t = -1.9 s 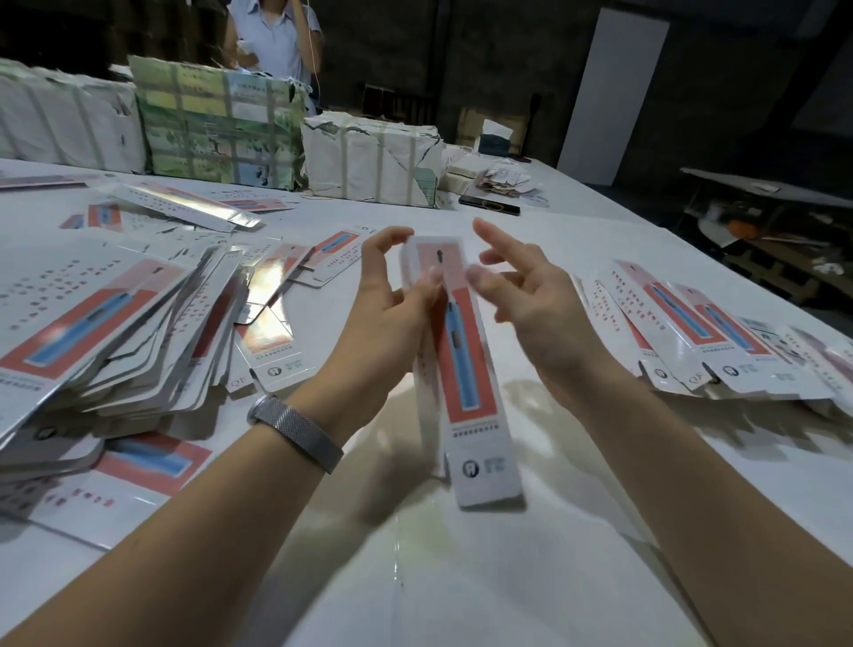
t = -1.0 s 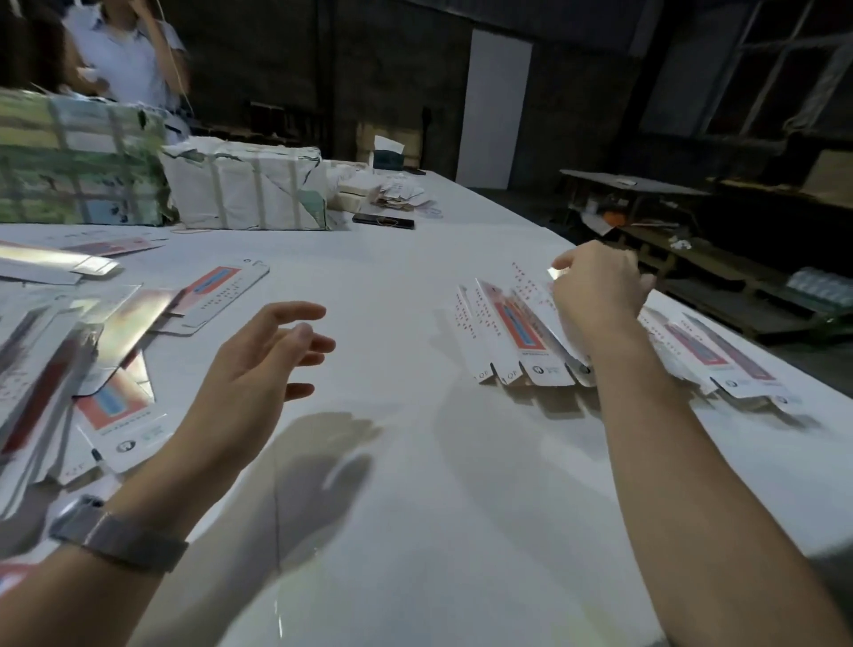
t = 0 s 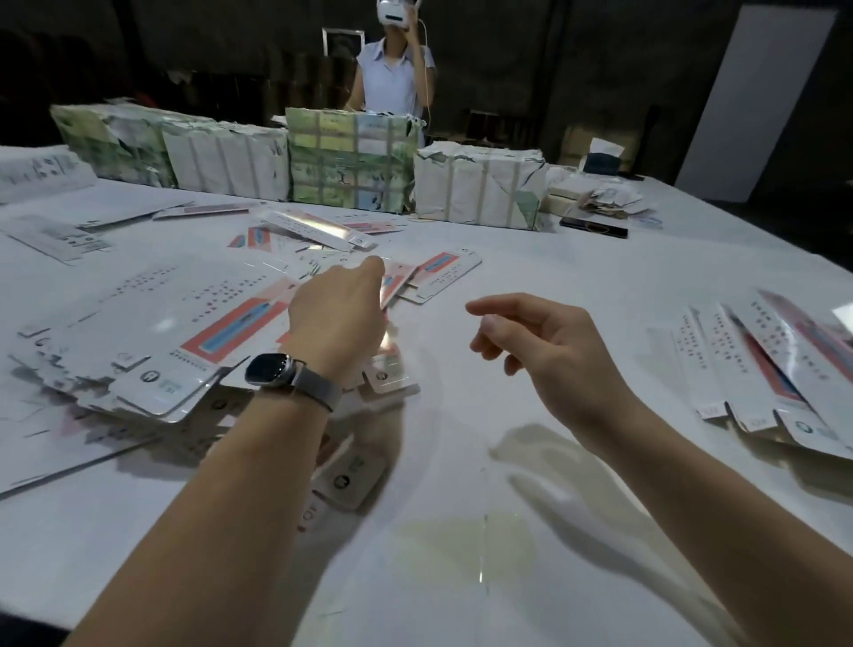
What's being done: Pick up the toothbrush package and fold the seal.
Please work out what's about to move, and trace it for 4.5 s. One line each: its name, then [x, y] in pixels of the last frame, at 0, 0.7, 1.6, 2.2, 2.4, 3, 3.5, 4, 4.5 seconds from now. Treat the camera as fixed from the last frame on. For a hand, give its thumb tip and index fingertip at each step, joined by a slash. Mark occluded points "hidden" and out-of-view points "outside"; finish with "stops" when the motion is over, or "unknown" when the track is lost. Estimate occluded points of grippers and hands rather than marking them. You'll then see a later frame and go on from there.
white and red toothbrush package: [320, 334] [555, 341] [558, 379] [574, 405] [579, 390] [558, 388] [569, 409] [577, 432] [581, 433]
left hand: [352, 301]/[372, 269] [538, 269]/[577, 271] [537, 286]/[596, 310] [570, 298]/[609, 336] [578, 283]/[621, 331] [551, 296]/[520, 251] [550, 300]/[560, 271] [581, 327]/[578, 282] [589, 332]/[596, 263]
right hand: [488, 321]/[466, 312] [553, 296]/[564, 249] [571, 285]/[575, 264] [615, 268]/[594, 294] [623, 258]/[605, 263] [579, 295]/[579, 256] [585, 298]/[580, 282] [597, 290]/[596, 294] [602, 297]/[598, 302]

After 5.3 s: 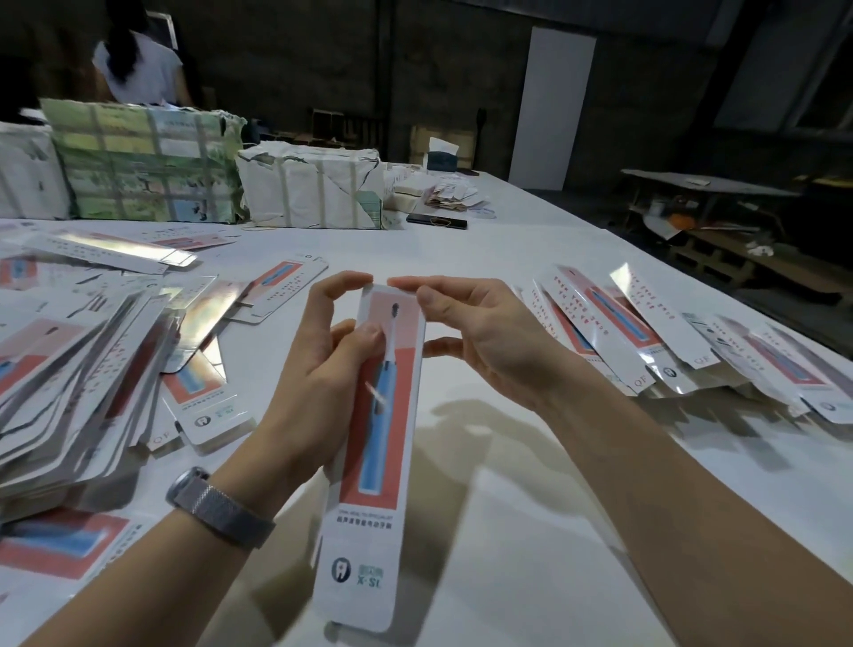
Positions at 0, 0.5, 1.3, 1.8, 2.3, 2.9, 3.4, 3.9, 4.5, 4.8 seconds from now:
white and red toothbrush package: [376, 447] [461, 368] [649, 324] stops
white and red toothbrush package: hidden hidden hidden [116, 377] [240, 310] [343, 383] [404, 408] [357, 432] [380, 451] [371, 443]
left hand: [373, 323]/[375, 284] [364, 288]/[374, 258] [337, 353]/[364, 339] [134, 356]/[102, 315] [223, 249]/[238, 200] [329, 291]/[376, 280] [396, 354]/[309, 259] [351, 298]/[400, 327] [356, 309]/[432, 366] [402, 323]/[420, 332]
right hand: [417, 288]/[389, 286] [392, 336]/[401, 247] [501, 272]/[496, 259] [244, 353]/[239, 350] [343, 279]/[343, 245] [370, 320]/[376, 252] [409, 298]/[396, 248] [373, 311]/[366, 299] [397, 301]/[414, 340] [410, 276]/[419, 301]

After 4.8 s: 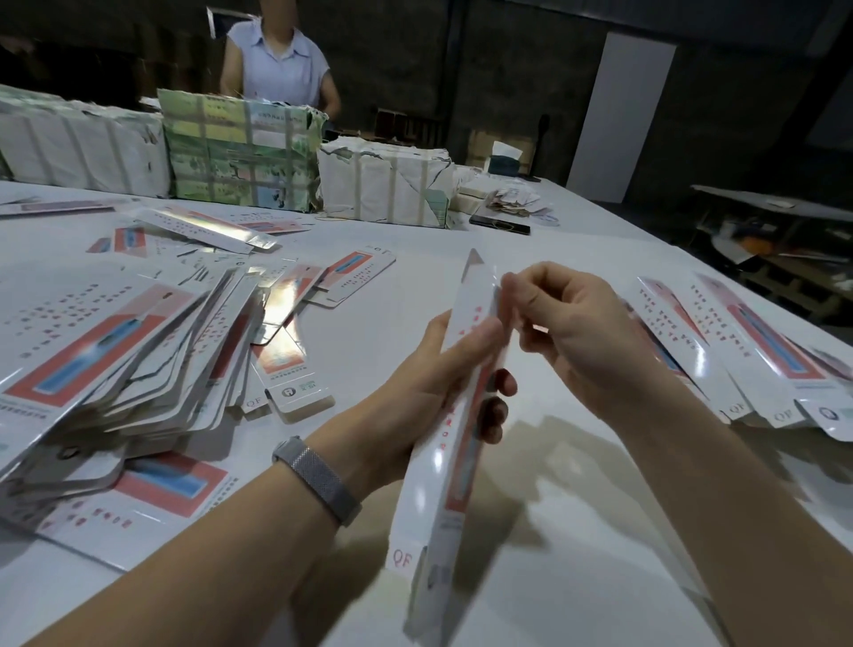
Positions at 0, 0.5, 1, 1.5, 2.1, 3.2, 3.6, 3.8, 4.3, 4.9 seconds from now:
white and red toothbrush package: [453, 434] [477, 425] [475, 434] [459, 441] [458, 461] [444, 456] [473, 379] [525, 344] [690, 348] [715, 347]
left hand: [504, 319]/[504, 331] [477, 301]/[470, 301] [456, 290]/[463, 264] [448, 291]/[454, 273] [467, 310]/[463, 274] [450, 297]/[454, 297] [412, 268]/[396, 260] [430, 269]/[428, 242] [422, 295]/[452, 290] [310, 324]/[312, 280]
right hand: [510, 275]/[510, 300] [491, 284]/[478, 266] [496, 287]/[473, 290] [492, 294]/[491, 280] [482, 298]/[473, 307] [504, 279]/[462, 292] [436, 341]/[440, 270] [479, 332]/[490, 253] [684, 325]/[691, 317] [439, 337]/[437, 344]

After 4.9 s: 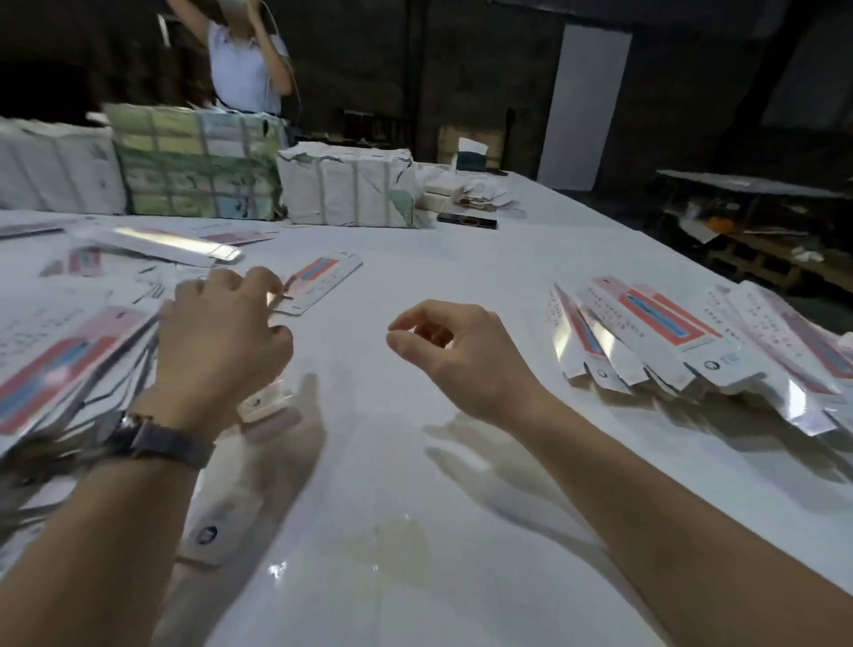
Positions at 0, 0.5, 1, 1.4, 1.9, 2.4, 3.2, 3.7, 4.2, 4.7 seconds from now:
white and red toothbrush package: hidden [148, 368] [271, 258] [388, 369] [421, 390] [397, 389] [424, 414] [402, 406] [417, 403] [408, 421]
left hand: [269, 332]/[268, 288] [201, 328]/[201, 297] [301, 230]/[303, 154] [393, 302]/[408, 266] [433, 329]/[392, 269] [400, 281]/[445, 309] [427, 294]/[493, 351] [391, 284]/[463, 328] [404, 291]/[401, 253] [401, 298]/[412, 276]
right hand: [393, 335]/[391, 342] [351, 354]/[343, 364] [399, 285]/[391, 277] [427, 292]/[430, 258] [458, 277]/[427, 261] [428, 296]/[430, 255] [467, 279]/[476, 308] [431, 290]/[423, 266] [439, 289]/[430, 261] [435, 291]/[424, 285]

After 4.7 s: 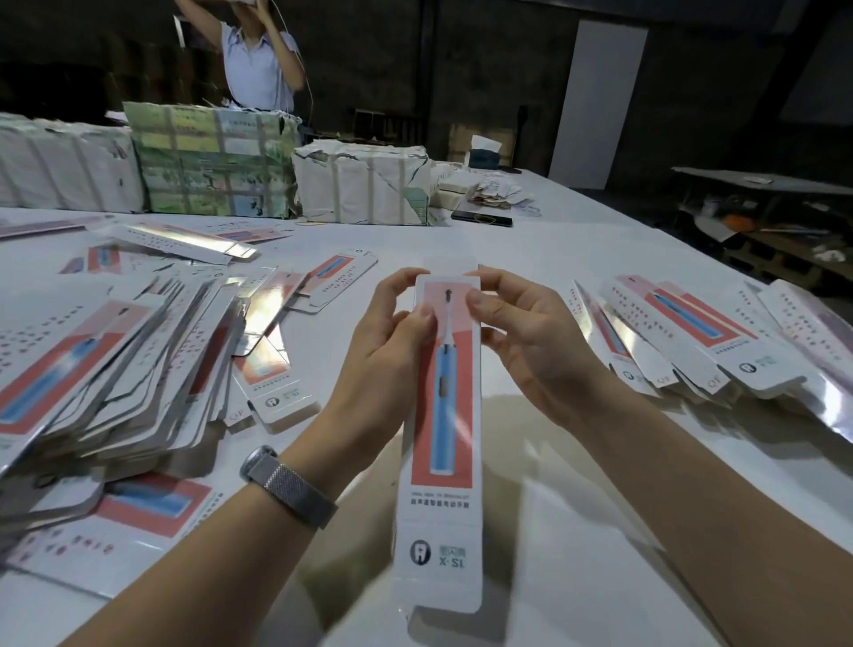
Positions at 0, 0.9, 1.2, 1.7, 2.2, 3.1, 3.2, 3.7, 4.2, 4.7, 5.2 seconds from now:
white and red toothbrush package: [443, 427] [422, 437] [416, 444] [406, 437] [444, 431] [650, 357] [643, 354] [665, 371] stops
white and red toothbrush package: hidden hidden hidden hidden hidden hidden hidden hidden [164, 360] [410, 328] [423, 396]
left hand: [427, 298]/[439, 276] [447, 312]/[465, 258] [446, 315]/[469, 265] [419, 305]/[429, 276] [430, 306]/[437, 288] [448, 338]/[467, 321] [442, 342]/[466, 331] [298, 324]/[304, 284] [205, 321]/[196, 307] [383, 290]/[403, 235] [439, 313]/[464, 296]
right hand: [463, 290]/[450, 285] [480, 279]/[470, 290] [481, 288]/[474, 299] [469, 277]/[436, 283] [473, 283]/[448, 276] [612, 332]/[630, 314] [603, 323]/[619, 300] [402, 370]/[399, 374] [397, 381]/[387, 384] [461, 303]/[455, 284] [447, 335]/[447, 305]

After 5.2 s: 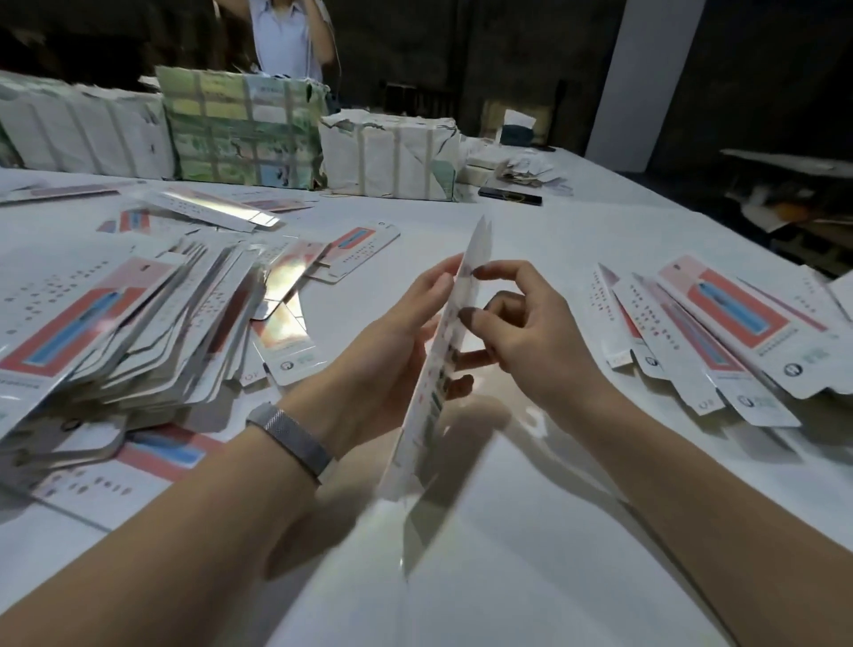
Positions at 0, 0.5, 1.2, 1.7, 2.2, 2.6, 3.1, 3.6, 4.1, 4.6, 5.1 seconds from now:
white and red toothbrush package: [437, 367] [461, 377] [474, 416] [477, 413] [446, 376] [451, 372] [478, 400] [478, 417] [471, 434] [461, 433] [432, 433]
left hand: [458, 282]/[485, 266] [473, 339]/[479, 271] [463, 284]/[518, 366] [484, 278]/[533, 329] [408, 246]/[504, 301] [429, 243]/[444, 247] [463, 273]/[458, 258] [476, 288]/[452, 255] [496, 303]/[489, 263] [486, 297]/[490, 265] [476, 301]/[494, 276]
right hand: [466, 306]/[467, 275] [488, 284]/[477, 244] [515, 263]/[522, 306] [536, 240]/[535, 271] [476, 295]/[469, 257] [481, 281]/[478, 233] [488, 291]/[480, 274] [512, 299]/[507, 260] [503, 285]/[500, 288] [515, 272]/[499, 287] [513, 284]/[496, 295]

